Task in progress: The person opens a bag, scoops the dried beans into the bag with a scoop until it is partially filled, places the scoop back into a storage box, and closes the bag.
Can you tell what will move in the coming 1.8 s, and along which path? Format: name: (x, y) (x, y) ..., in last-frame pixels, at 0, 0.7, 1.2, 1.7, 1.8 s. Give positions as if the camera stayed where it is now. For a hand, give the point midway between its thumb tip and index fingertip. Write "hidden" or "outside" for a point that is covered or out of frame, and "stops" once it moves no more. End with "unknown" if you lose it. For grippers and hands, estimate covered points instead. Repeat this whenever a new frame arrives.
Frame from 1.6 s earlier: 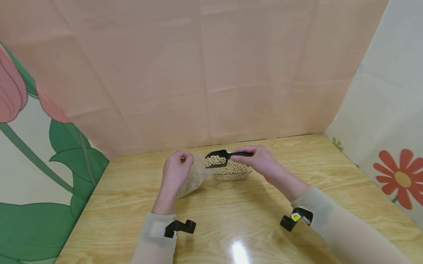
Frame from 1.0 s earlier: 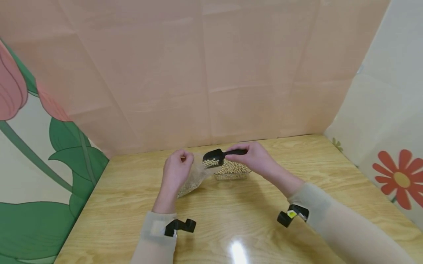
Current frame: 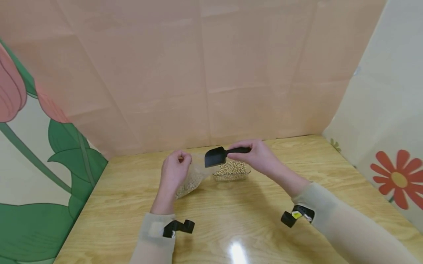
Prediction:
black plastic scoop: (221, 155) (245, 151) (251, 153) stops
right hand: (236, 154) (259, 149) (264, 151) stops

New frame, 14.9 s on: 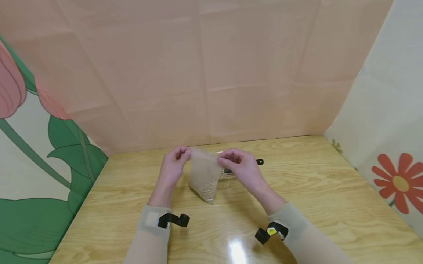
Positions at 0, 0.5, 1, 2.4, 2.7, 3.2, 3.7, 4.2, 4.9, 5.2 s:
left hand: (198, 152) (191, 154) (192, 154) (192, 158) (194, 159) (195, 159) (198, 161) stops
right hand: (227, 160) (228, 158) (225, 156) (221, 155) (217, 157) (213, 157) (209, 157) (208, 156) (210, 156) (212, 157)

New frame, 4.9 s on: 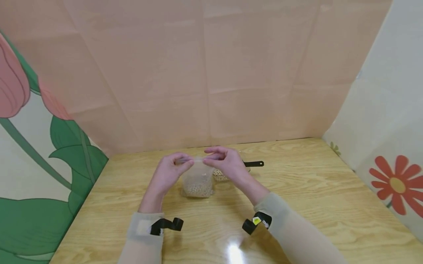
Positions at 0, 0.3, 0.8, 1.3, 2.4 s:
left hand: (202, 161) (202, 162) (202, 162) (196, 161) (186, 158)
right hand: (211, 156) (213, 157) (219, 158) (223, 158) (215, 155)

